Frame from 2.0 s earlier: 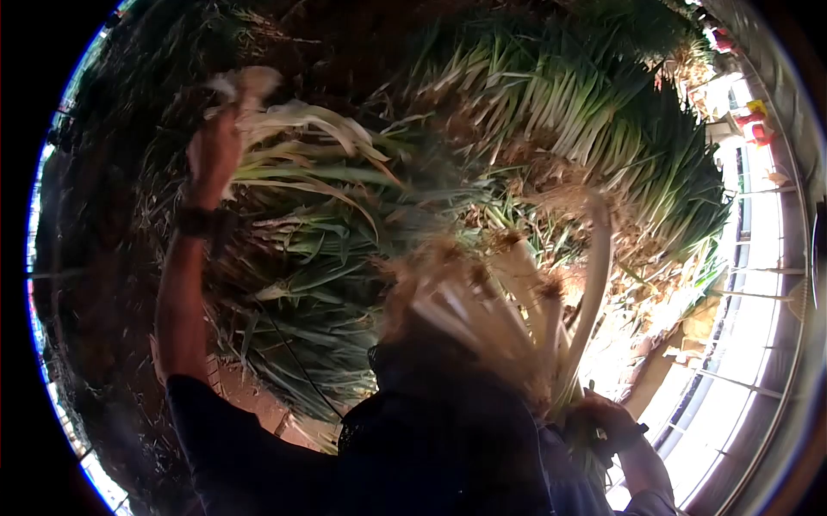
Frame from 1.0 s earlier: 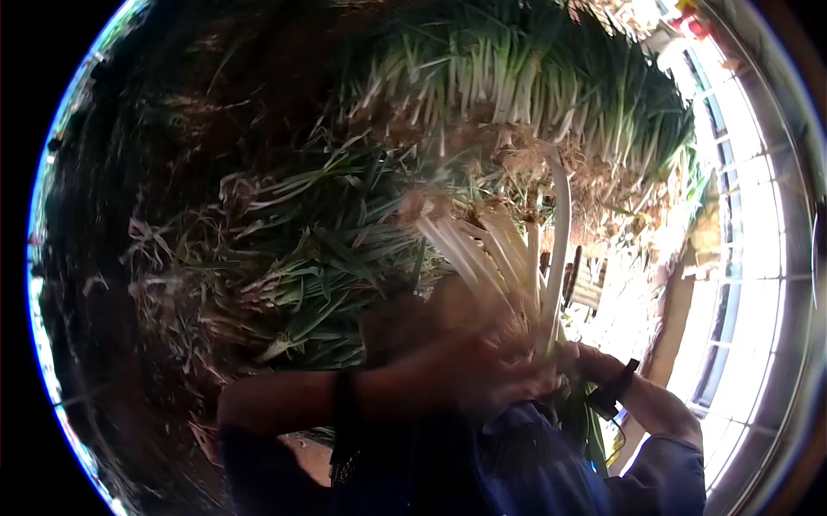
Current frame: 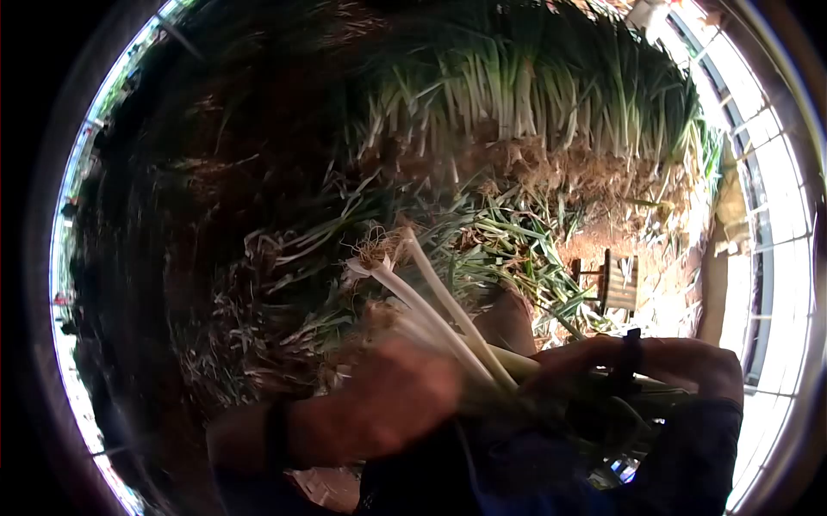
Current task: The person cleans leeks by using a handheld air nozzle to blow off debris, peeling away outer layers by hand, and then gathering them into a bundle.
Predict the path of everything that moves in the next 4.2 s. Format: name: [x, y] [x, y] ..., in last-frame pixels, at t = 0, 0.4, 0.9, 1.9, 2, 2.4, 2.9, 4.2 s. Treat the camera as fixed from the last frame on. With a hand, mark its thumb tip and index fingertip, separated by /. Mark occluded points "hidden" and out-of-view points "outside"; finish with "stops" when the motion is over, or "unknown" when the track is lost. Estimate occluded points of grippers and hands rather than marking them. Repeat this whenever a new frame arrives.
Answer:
bundle of cleaned leeks: [504, 381] [472, 382] [519, 347] [573, 129] [572, 85] [559, 69] [544, 64] [529, 77]
left hand: [434, 397]/[431, 375] [479, 366]/[480, 373] [476, 374]/[483, 362] [536, 166]/[530, 164] [548, 110]/[544, 106] [550, 62]/[544, 73] [520, 49]/[495, 38] [514, 61]/[507, 62]
right hand: [522, 402]/[519, 393] [505, 404]/[497, 389] [562, 445]/[554, 431] [580, 168]/[571, 159] [590, 100]/[585, 95] [556, 51]/[564, 43] [536, 49]/[543, 38] [524, 64]/[545, 54]

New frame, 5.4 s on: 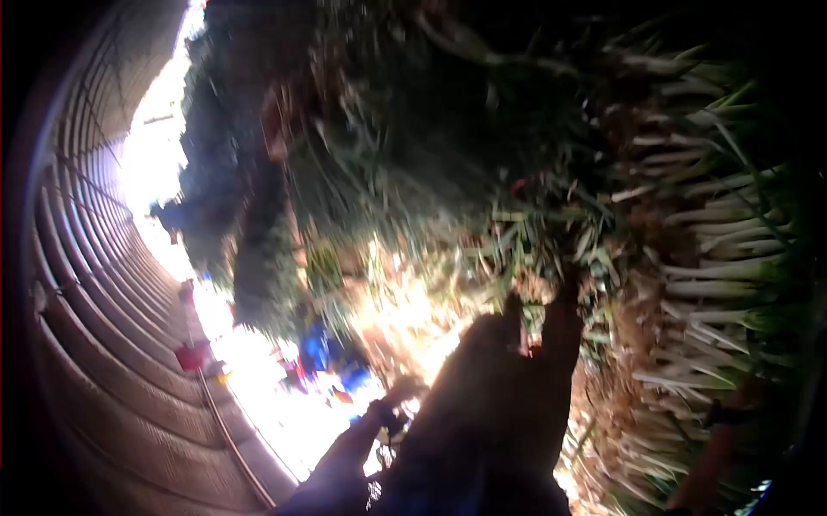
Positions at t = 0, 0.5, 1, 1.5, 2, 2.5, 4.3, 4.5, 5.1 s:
handheld air nozzle: hidden hidden hidden hidden hidden hidden [332, 196] [313, 186] [332, 166]
thick leek: hidden hidden hidden [321, 132] [321, 132] [321, 132] [321, 132] [321, 132] [365, 103]
left hand: [422, 385]/[428, 382] [414, 364]/[414, 367] [373, 325]/[377, 322] [352, 298]/[356, 294] [317, 238]/[317, 240] [292, 184]/[288, 176] [295, 183]/[296, 161] [294, 193]/[315, 178] [324, 180]/[334, 174]
right hand: [763, 359]/[777, 361] [550, 329]/[556, 318] [418, 264]/[423, 263] [400, 220]/[408, 212] [417, 210]/[425, 204] [324, 147]/[323, 128] [305, 234]/[309, 235] [304, 226]/[308, 229] [367, 115]/[364, 102]

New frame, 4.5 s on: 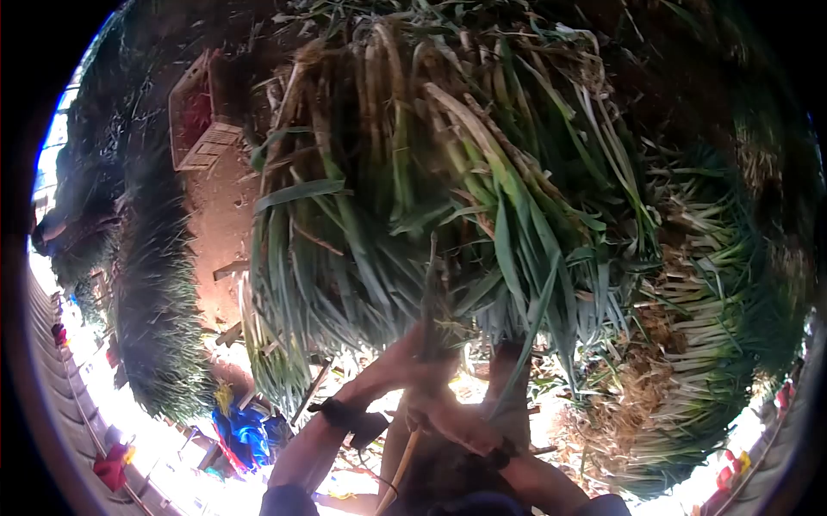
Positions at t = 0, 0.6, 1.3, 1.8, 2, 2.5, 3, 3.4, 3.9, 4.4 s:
handheld air nozzle: [429, 329] [483, 303] [562, 323] [509, 252] [520, 278] [564, 358] [505, 246] [542, 298] [504, 252] [366, 329]
thick leek: [507, 181] [513, 182] [542, 224] [556, 252] [553, 243] [550, 247] [559, 244] [573, 258] [568, 262] [451, 282]
left hand: [451, 370]/[445, 320] [503, 342]/[480, 314] [583, 365]/[551, 334] [531, 268]/[506, 247] [538, 302]/[513, 280] [585, 416]/[557, 385] [530, 266]/[508, 254] [561, 337]/[530, 306] [527, 275]/[500, 253] [397, 361]/[365, 323]
right hand: [410, 397]/[406, 395] [524, 216]/[528, 194] [566, 269]/[570, 257] [587, 294]/[584, 269] [581, 292]/[575, 273] [575, 286]/[573, 246] [588, 284]/[581, 247] [596, 302]/[591, 269] [591, 309]/[587, 278] [473, 342]/[470, 286]

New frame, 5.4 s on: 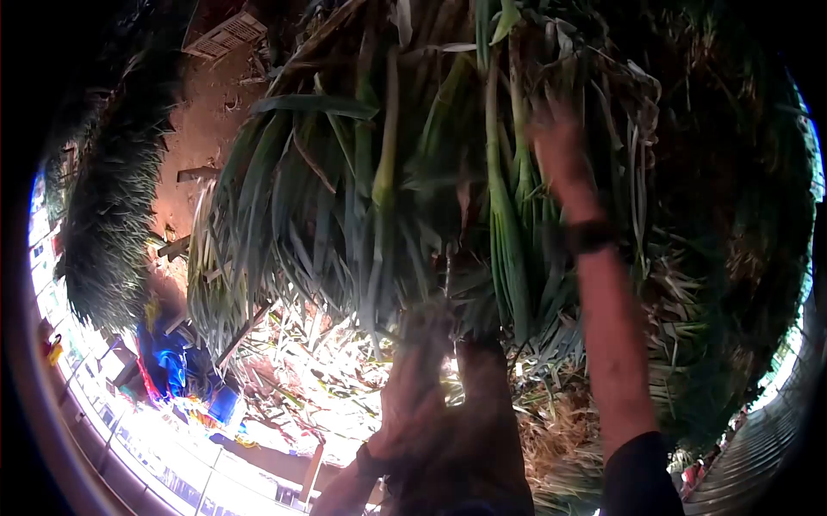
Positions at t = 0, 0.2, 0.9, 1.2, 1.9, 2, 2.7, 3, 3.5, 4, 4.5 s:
handheld air nozzle: [442, 316] [454, 319] [509, 310] [511, 240] [505, 300] [487, 261] [442, 329] [534, 345] [560, 325] [579, 224] [586, 213]
long slender leek: [499, 200] [490, 197] [536, 293] [536, 287] [528, 268] [531, 273] [365, 192] stops
curved leek: [579, 187] [579, 187] [579, 187] [579, 187] [579, 187] [579, 187] [579, 187] [579, 197] [579, 269] [581, 265] [585, 265]
left hand: [452, 389]/[425, 337] [455, 383]/[432, 337] [514, 342]/[497, 302] [520, 273]/[501, 237] [507, 332]/[493, 298] [505, 295]/[476, 264] [454, 378]/[434, 339] [527, 397]/[521, 352] [559, 377]/[566, 338] [587, 263]/[565, 233] [596, 236]/[574, 225]
right hand: [519, 116]/[558, 82] [485, 221]/[504, 189] [545, 338]/[552, 320] [554, 329]/[557, 313] [550, 329]/[560, 289] [553, 341]/[558, 301] [525, 195]/[556, 167] [573, 227]/[593, 198] [568, 293]/[586, 265] [570, 291]/[578, 265] [575, 287]/[581, 261]

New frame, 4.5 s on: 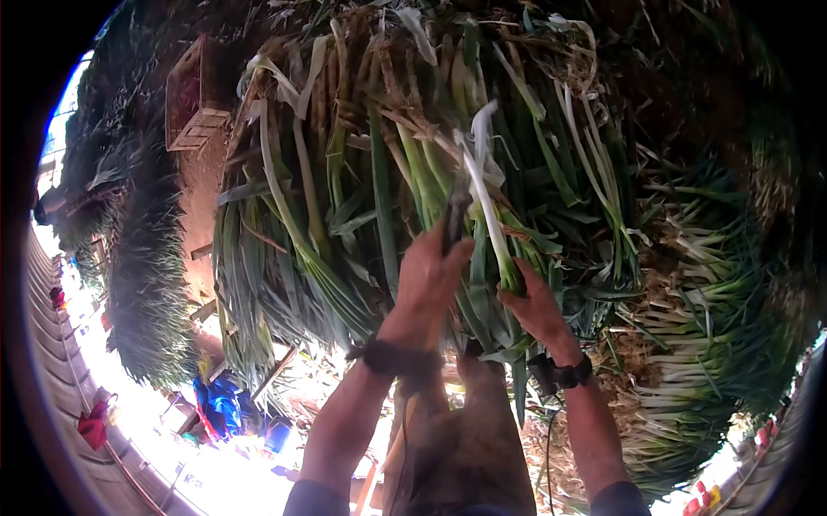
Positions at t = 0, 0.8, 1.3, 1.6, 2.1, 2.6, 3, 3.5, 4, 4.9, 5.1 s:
handheld air nozzle: [456, 217] [451, 310] [465, 350] [456, 366] [449, 289] [442, 318] [272, 357] [359, 338] [385, 343] [436, 347] [443, 330]
curved leek: [505, 264] [643, 184] hidden hidden hidden hidden hidden hidden hidden hidden hidden
leek with bushy roots: hidden [503, 210] [500, 223] [465, 256] [479, 290] [506, 273] [319, 313] [353, 301] stops
thin leek: hidden hidden hidden hidden hidden hidden hidden hidden [456, 201] [467, 265] [471, 288]
left hand: [466, 240]/[455, 231] [457, 355]/[437, 312] [472, 394]/[454, 352] [466, 417]/[440, 373] [459, 323]/[438, 285] [447, 353]/[434, 317] [291, 379]/[272, 349] [377, 394]/[351, 349] [390, 393]/[367, 351] [439, 391]/[419, 348] [447, 372]/[426, 330]
right hand: [498, 291]/[507, 260] [642, 206]/[652, 175] [508, 251]/[523, 216] [471, 291]/[486, 254] [481, 341]/[489, 299] [494, 321]/[499, 292] [308, 373]/[305, 314] [415, 210]/[420, 175] [494, 196]/[500, 182] [482, 317]/[489, 281] [489, 348]/[497, 312]

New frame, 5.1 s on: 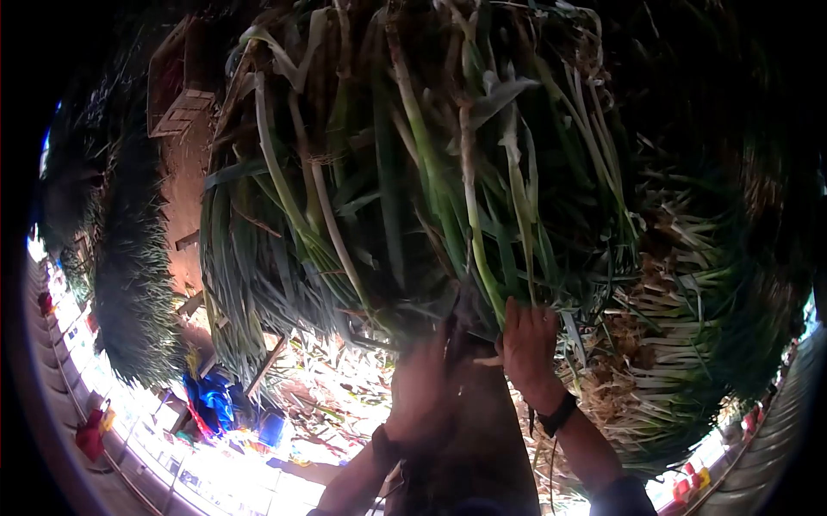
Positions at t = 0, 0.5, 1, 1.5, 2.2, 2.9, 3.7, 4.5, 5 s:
handheld air nozzle: [461, 316] [478, 215] [373, 295] [330, 322] [450, 337] [447, 239] [280, 347] [453, 351] [449, 297]
thin leek: [485, 271] [494, 276] [436, 332] [325, 228] [325, 228] hidden hidden hidden hidden
long green-topped leek: [429, 161] [429, 161] [429, 161] [429, 161] [457, 218] [499, 268] [305, 283] [322, 253] [322, 253]
pale-stemmed leek: hidden hidden hidden [426, 182] [426, 182] [426, 182] [426, 182] [455, 249] [477, 278]
left hand: [466, 360]/[444, 317] [487, 246]/[463, 212] [386, 351]/[368, 306] [350, 366]/[322, 324] [460, 379]/[439, 339] [461, 268]/[435, 235] [307, 371]/[280, 342] [462, 397]/[434, 359] [464, 327]/[432, 294]
right hand: [505, 332]/[514, 295] [518, 339]/[526, 304] [470, 431]/[477, 377] [408, 368]/[403, 358] [468, 247]/[474, 228] [508, 304]/[505, 271] [310, 327]/[314, 278] [468, 287]/[477, 244] [484, 334]/[498, 292]

